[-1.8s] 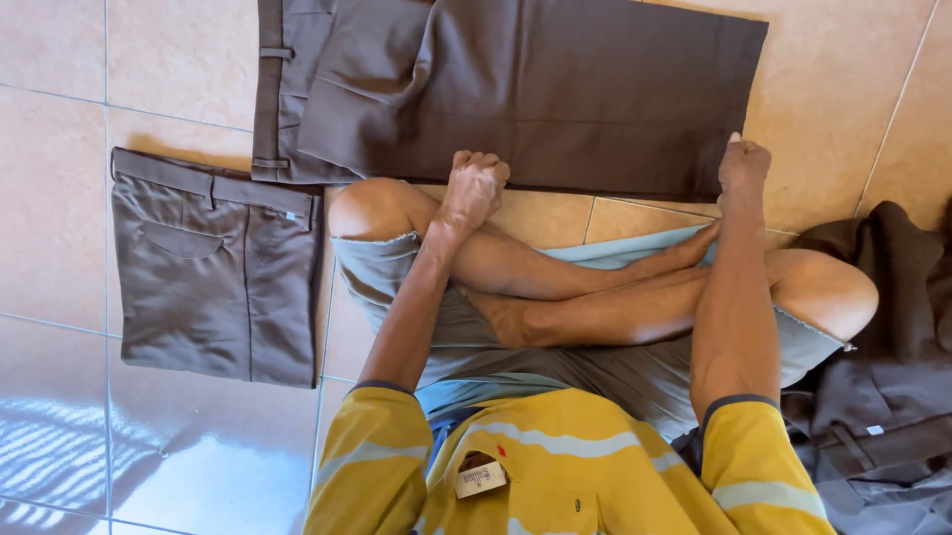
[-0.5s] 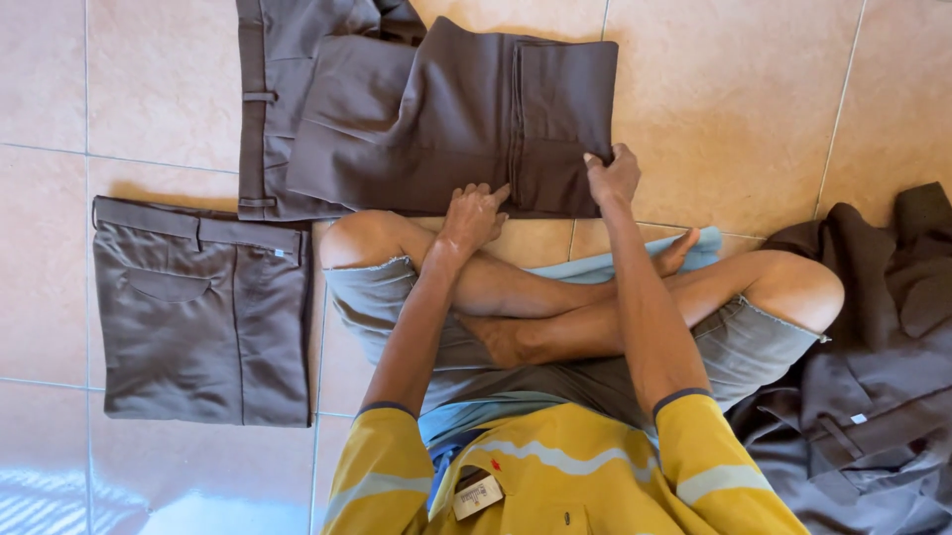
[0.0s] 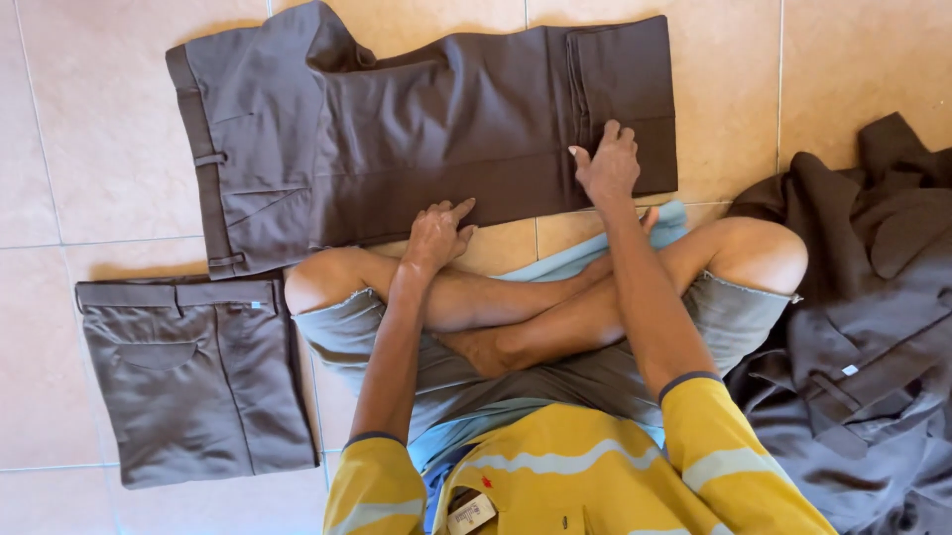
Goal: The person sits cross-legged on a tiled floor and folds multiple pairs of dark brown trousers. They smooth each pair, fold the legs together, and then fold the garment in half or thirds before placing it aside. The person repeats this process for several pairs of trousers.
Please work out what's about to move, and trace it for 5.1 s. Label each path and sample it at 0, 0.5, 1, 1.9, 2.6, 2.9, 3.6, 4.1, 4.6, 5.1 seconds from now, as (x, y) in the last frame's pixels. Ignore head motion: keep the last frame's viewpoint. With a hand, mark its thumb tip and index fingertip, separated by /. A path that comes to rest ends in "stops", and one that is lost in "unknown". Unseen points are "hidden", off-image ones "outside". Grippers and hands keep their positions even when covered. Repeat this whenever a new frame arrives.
dark brown trousers: (431, 137) (424, 140) (380, 148) (459, 134) (453, 130) (457, 129) (480, 134) (422, 119) (475, 109) (474, 116)
left hand: (470, 229)/(472, 203) (477, 232)/(483, 197) (480, 236)/(478, 216) (493, 198)/(465, 190) (473, 194)/(442, 173) (469, 184)/(455, 166) (489, 197)/(504, 185) (482, 220)/(484, 221) (453, 210)/(457, 213) (377, 192)/(368, 197)
right hand: (573, 151)/(612, 127) (594, 131)/(594, 118) (527, 134)/(545, 119) (583, 157)/(604, 132) (651, 138)/(662, 134) (655, 132)/(670, 133) (587, 37)/(610, 30) (504, 163)/(524, 168) (581, 144)/(589, 149) (577, 152)/(584, 158)

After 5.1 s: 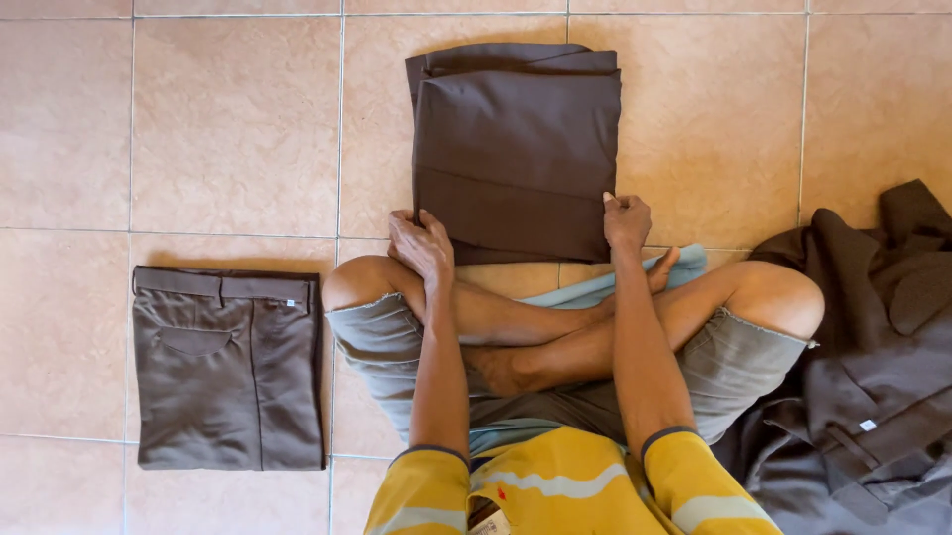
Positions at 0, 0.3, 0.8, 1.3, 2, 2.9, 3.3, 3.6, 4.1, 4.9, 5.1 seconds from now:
dark brown trousers: (516, 155) (518, 159) (546, 160) (550, 158) (551, 151) (546, 149) (553, 151) (553, 152) (498, 124) (549, 148) (560, 153)
left hand: (420, 214)/(412, 218) (442, 224)/(414, 222) (478, 244)/(457, 240) (501, 243)/(495, 251) (444, 176)/(446, 169) (428, 177)/(419, 187) (496, 209)/(464, 212) (497, 206)/(478, 213) (429, 114)/(424, 76) (573, 216)/(576, 202) (475, 198)/(468, 184)
right hand: (609, 196)/(615, 202) (621, 191)/(626, 195) (602, 200)/(653, 182) (535, 232)/(563, 196) (520, 239)/(548, 201) (518, 240)/(547, 201) (520, 238)/(549, 201) (523, 239)/(550, 202) (553, 220)/(574, 194) (585, 214)/(598, 209) (619, 203)/(642, 214)

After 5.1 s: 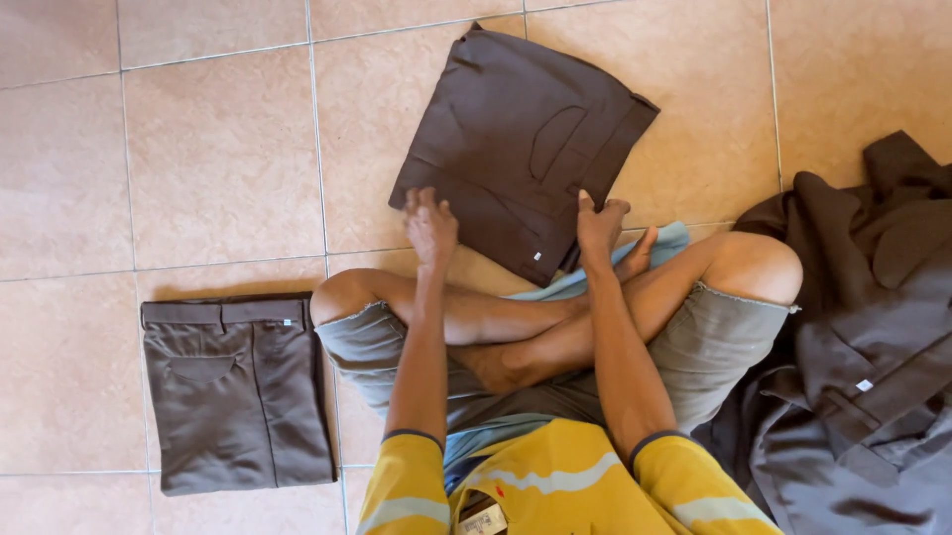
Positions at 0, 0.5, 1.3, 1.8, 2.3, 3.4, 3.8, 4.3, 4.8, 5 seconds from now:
dark brown trousers: (521, 152) (518, 153) (520, 148) (520, 138) (518, 139) (519, 138) (524, 139) (522, 140) (497, 148) (482, 150)
left hand: (443, 205)/(435, 193) (441, 249)/(433, 250) (459, 214)/(456, 222) (410, 209)/(409, 199) (409, 198)/(409, 194) (397, 171)/(392, 169) (379, 183)/(379, 187) (424, 201)/(412, 219) (439, 213)/(405, 199) (412, 216)/(381, 203)
right hand: (585, 193)/(612, 201) (613, 170)/(654, 154) (535, 224)/(570, 189) (534, 225)/(557, 185) (533, 224)/(558, 185) (534, 223)/(558, 183) (535, 221)/(559, 183) (537, 225)/(560, 185) (520, 234)/(535, 208) (550, 200)/(551, 196)

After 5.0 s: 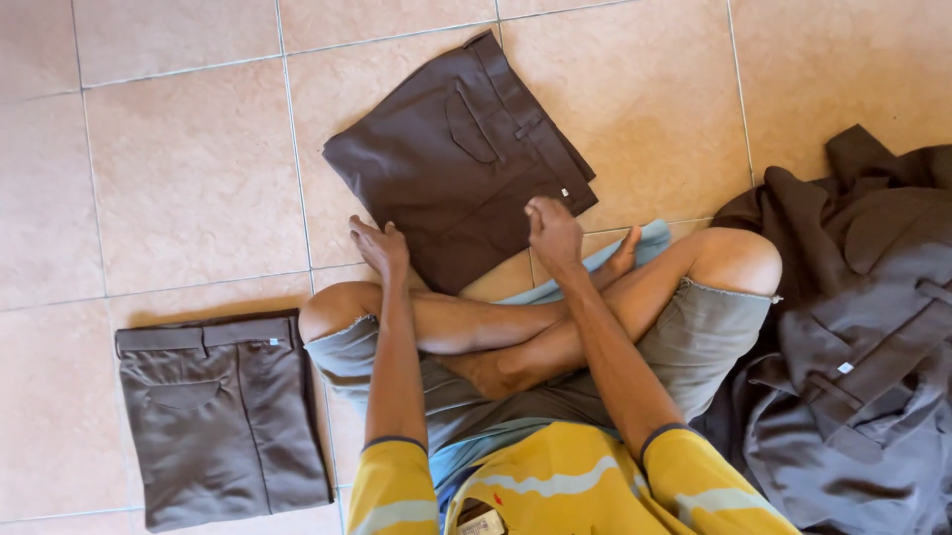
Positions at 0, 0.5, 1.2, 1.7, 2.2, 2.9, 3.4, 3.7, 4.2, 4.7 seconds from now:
left hand: (390, 228)/(358, 217) (415, 215)/(394, 192) (444, 213)/(398, 194) (448, 215)/(397, 192) (453, 220)/(397, 191) (460, 218)/(397, 189) (493, 242)/(480, 193) (496, 241)/(481, 191) (455, 258)/(425, 192) (428, 211)/(399, 165)
right hand: (528, 208)/(529, 203) (541, 220)/(566, 209) (507, 180)/(526, 144) (554, 177)/(571, 177) (485, 211)/(507, 165) (514, 203)/(538, 163) (497, 229)/(499, 178) (517, 226)/(504, 189) (538, 229)/(528, 182) (539, 230)/(524, 183)

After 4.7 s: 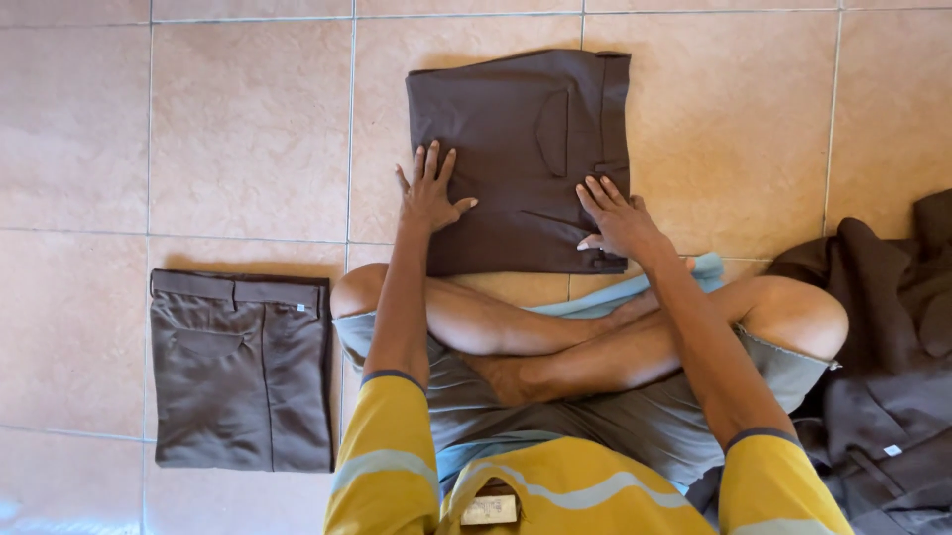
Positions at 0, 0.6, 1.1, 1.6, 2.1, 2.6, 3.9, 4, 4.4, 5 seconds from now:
left hand: (475, 204)/(453, 153) (474, 190)/(449, 159) (466, 156)/(437, 108) (463, 230)/(442, 189) (463, 222)/(444, 191) (460, 220)/(439, 192) (446, 205)/(429, 210) (447, 205)/(429, 210) (450, 199)/(428, 206) (447, 191)/(431, 205)
right hand: (585, 242)/(578, 191) (570, 155)/(598, 113) (573, 154)/(600, 113) (610, 192)/(642, 186) (610, 200)/(629, 204) (608, 194)/(635, 198) (600, 197)/(631, 199) (600, 196)/(632, 197) (602, 194)/(634, 196) (609, 181)/(632, 198)

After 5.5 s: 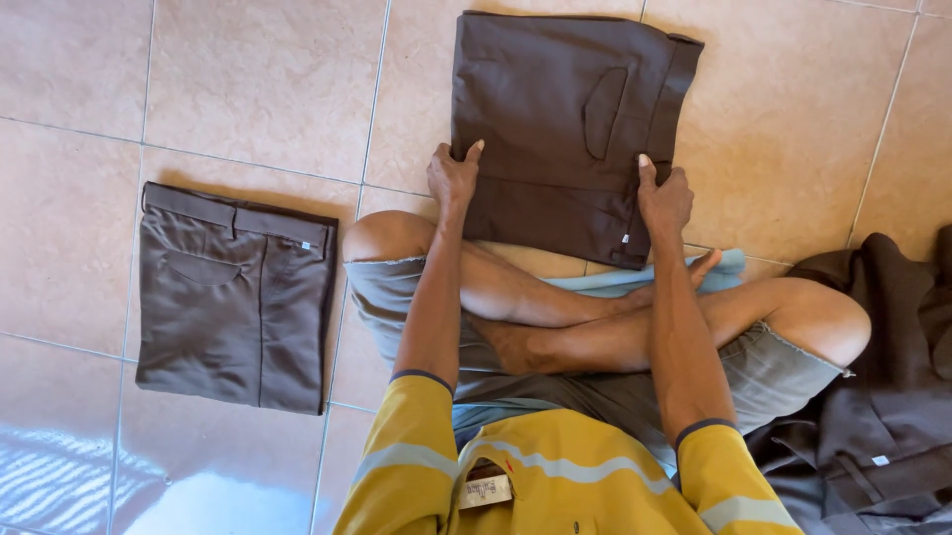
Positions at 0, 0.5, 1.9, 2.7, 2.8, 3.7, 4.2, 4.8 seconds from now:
dark brown trousers: (565, 137) (568, 135) (33, 397) (183, 322) (177, 314) hidden hidden hidden
dark brown trousers: (900, 431) (900, 431) (900, 431) (900, 431) (900, 431) (900, 431) (900, 431) (837, 454)
left hand: (480, 145)/(457, 157) (481, 149)/(460, 143) (41, 506)/(57, 504) (228, 402)/(204, 429) (213, 391)/(164, 436) (607, 296)/(583, 225) outside (934, 470)/(916, 352)
right hand: (643, 159)/(666, 177) (643, 159)/(664, 167) (59, 273)/(71, 263) (265, 265)/(242, 220) (261, 260)/(241, 210) (752, 327)/(842, 304) (879, 521)/outside (757, 414)/(788, 437)

